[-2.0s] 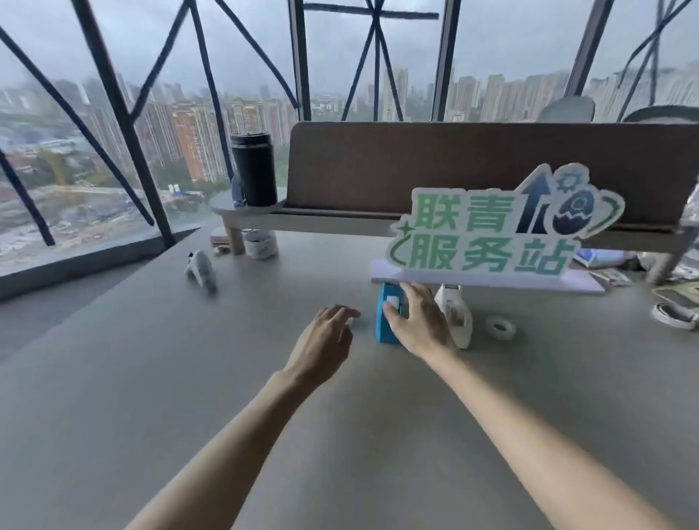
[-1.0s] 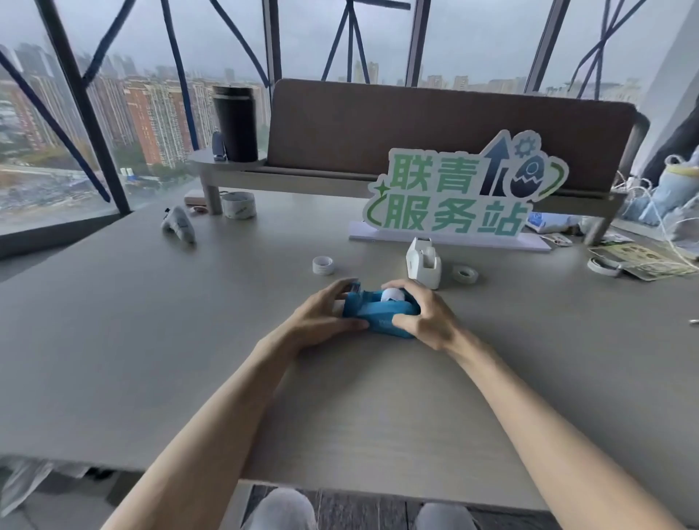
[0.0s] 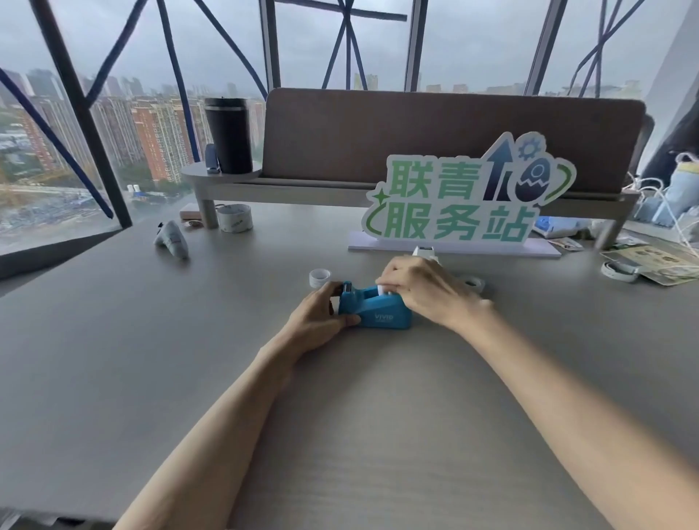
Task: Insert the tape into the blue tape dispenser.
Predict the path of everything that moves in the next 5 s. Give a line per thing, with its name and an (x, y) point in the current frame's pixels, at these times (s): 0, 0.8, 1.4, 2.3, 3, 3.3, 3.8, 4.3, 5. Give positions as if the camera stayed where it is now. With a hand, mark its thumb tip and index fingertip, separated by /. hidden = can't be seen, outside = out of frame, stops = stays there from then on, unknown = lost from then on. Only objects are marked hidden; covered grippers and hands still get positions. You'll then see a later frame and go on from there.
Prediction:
blue tape dispenser: (375, 309) (388, 299) stops
nearly empty white tape roll: (384, 288) (391, 316) (389, 321) (395, 328) stops
wide clear tape roll: (319, 278) (319, 278) (319, 278) (323, 279) (372, 268) (382, 269) (393, 278) (391, 282) (403, 293)
translucent plastic spindle: hidden (386, 316) (366, 302) (386, 297) (399, 279) (397, 277) (402, 279) (398, 283) hidden
left hand: (356, 317)/(350, 286) (385, 325)/(385, 307) (368, 305)/(367, 296) (317, 296)/(316, 268) (363, 273)/(371, 276) (371, 278)/(377, 281) (394, 294)/(392, 282) (392, 295)/(387, 283) (386, 288)/(380, 298)
right hand: (391, 285)/(384, 289) (392, 305)/(387, 305) (397, 312)/(391, 315) (393, 296)/(388, 293) (405, 283)/(404, 273) (404, 285)/(406, 274) (405, 286)/(408, 277) (408, 286)/(403, 276) (396, 299)/(399, 281)

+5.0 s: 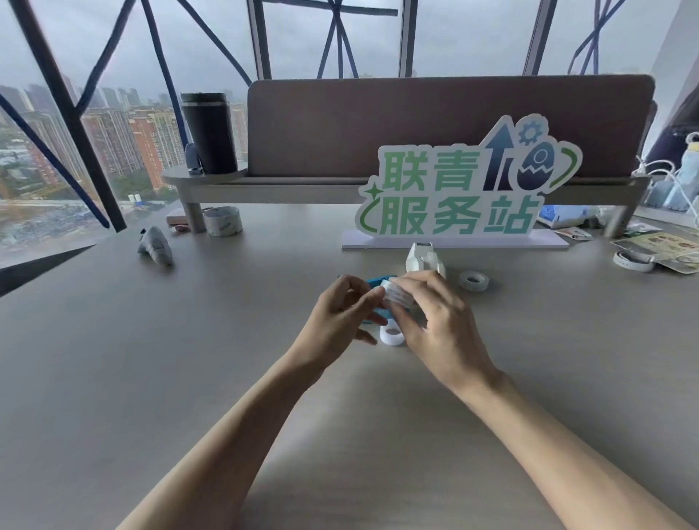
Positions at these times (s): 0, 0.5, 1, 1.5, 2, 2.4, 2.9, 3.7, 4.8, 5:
blue tape dispenser: (379, 310) (379, 310) (379, 310) (379, 310) (379, 310) (379, 310) (348, 297) (345, 300) (355, 304) (355, 304)
wide clear tape roll: (398, 294) (385, 296) (388, 294) (388, 274) (381, 278) (379, 280) stops
left hand: (379, 289)/(373, 300) (369, 291)/(373, 298) (364, 285)/(373, 296) (369, 268)/(365, 277) (363, 271)/(359, 278) (364, 272)/(361, 278) (346, 273)/(346, 285) (314, 280)/(319, 288) (330, 310)/(334, 307) (336, 306)/(331, 302)
right hand: (389, 300)/(393, 281) (385, 306)/(388, 279) (388, 303)/(390, 277) (397, 281)/(387, 255) (391, 280)/(383, 263) (396, 289)/(384, 277) (386, 295)/(384, 270) (383, 297)/(384, 271) (382, 296)/(388, 269) (381, 296)/(390, 270)

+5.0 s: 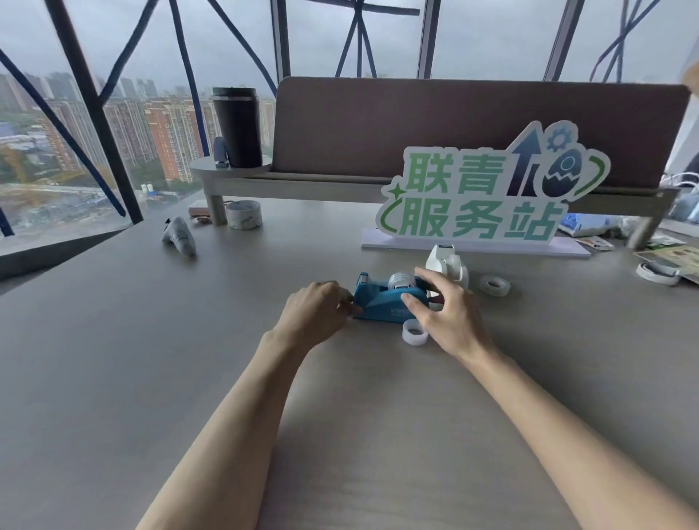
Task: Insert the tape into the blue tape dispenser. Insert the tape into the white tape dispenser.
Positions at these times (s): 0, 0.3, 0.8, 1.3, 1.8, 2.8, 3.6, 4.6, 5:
blue tape dispenser: (386, 303) (384, 300) (388, 297) (390, 283) (394, 273) stops
white tape dispenser: (448, 266) (448, 266) (448, 266) (448, 266) (448, 266) (450, 269) (474, 331) (459, 327) (452, 320)
nearly empty white tape roll: (414, 332) (414, 332) (414, 332) (414, 332) (414, 332) (349, 280) stops
wide clear tape roll: (401, 281) (397, 282) (394, 281) (391, 271) (391, 264) stops
left hand: (359, 304)/(354, 300) (353, 291)/(346, 295) (390, 324)/(373, 290) (378, 302)/(374, 287) (395, 311)/(388, 298) (345, 290)/(340, 275) (397, 321)/(395, 304) (418, 316)/(404, 284) (415, 312)/(397, 275)
right hand: (406, 296)/(415, 270) (404, 298)/(408, 274) (400, 301)/(400, 283) (398, 292)/(402, 271) (420, 292)/(416, 281) (431, 284)/(455, 257) (470, 340)/(460, 289) (433, 294)/(433, 285) (443, 276)/(438, 272)

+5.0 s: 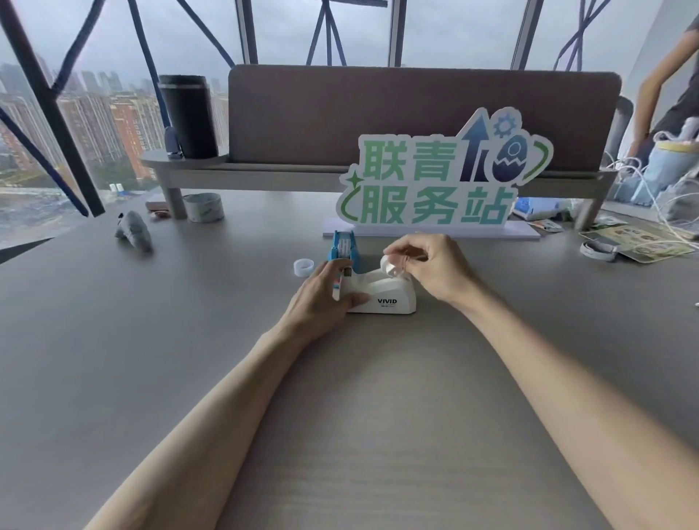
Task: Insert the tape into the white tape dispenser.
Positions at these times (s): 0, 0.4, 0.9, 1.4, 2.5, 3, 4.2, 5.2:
white tape dispenser: (379, 293) (398, 287) stops
thin used tape roll: (390, 263) (401, 277) (444, 283) (455, 299) (442, 308) stops
white plastic spindle: (392, 269) (438, 345) (438, 345) (446, 320) (429, 297) (418, 276) (414, 282) (437, 270)
narrow clear tape roll: (448, 266) (448, 266) (448, 266) (448, 266) (443, 273) (417, 277) (412, 284) (427, 275)
left hand: (366, 294)/(350, 260) (417, 327)/(397, 301) (423, 338)/(419, 318) (437, 325)/(435, 313) (427, 307)/(409, 299) (415, 282)/(405, 278) (406, 285)/(409, 289) (425, 286)/(412, 264)
right hand: (391, 258)/(386, 254) (407, 276)/(406, 274) (444, 277)/(452, 268) (450, 301)/(445, 290) (450, 274)/(442, 262) (429, 279)/(420, 269) (421, 288)/(419, 272) (439, 267)/(437, 258)

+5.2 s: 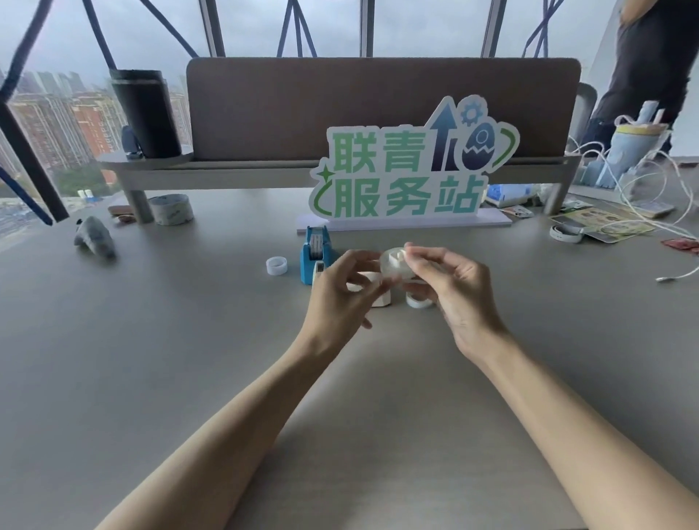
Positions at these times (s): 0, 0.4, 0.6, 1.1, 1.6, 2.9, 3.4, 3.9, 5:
white tape dispenser: (371, 293) (371, 293) (371, 293) (371, 293) (371, 293) (339, 287) (340, 287) (341, 286) (362, 294)
narrow clear tape roll: (398, 266) (396, 263) (393, 262) (375, 247) (364, 260) (354, 265) (356, 265) (356, 264) (375, 274)
left hand: (395, 277)/(382, 256) (380, 266)/(380, 263) (375, 268)/(377, 270) (347, 247)/(351, 262) (330, 250)/(332, 265) (303, 250)/(313, 261) (282, 262)/(283, 272) (299, 285)/(284, 292) (331, 294)/(323, 287)
right hand: (409, 257)/(406, 249) (411, 272)/(403, 250) (409, 267)/(400, 247) (379, 250)/(377, 231) (370, 261)/(364, 246) (346, 284)/(356, 243) (349, 287)/(361, 241) (349, 285)/(361, 238) (368, 304)/(365, 270)

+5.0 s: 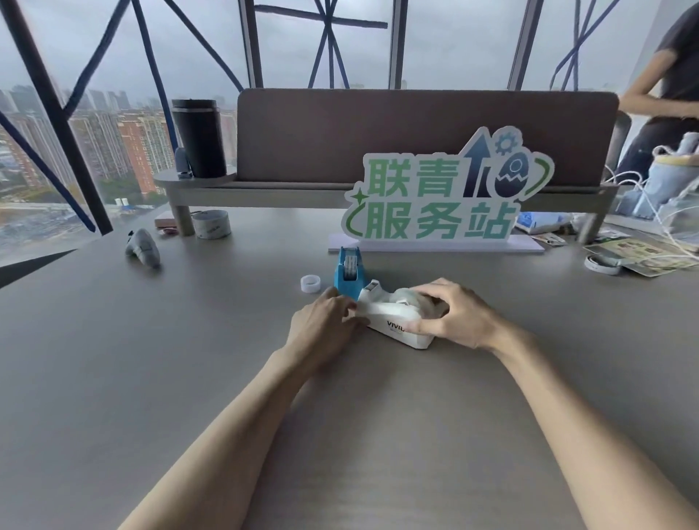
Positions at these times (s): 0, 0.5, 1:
white tape dispenser: (395, 317) (402, 309) (395, 278)
narrow clear tape roll: (410, 298) (404, 296) (396, 264)
left hand: (364, 315)/(356, 307) (380, 307)/(377, 302) (352, 308)/(360, 308)
right hand: (402, 328)/(399, 293) (399, 323)/(404, 282) (387, 290)/(402, 255)

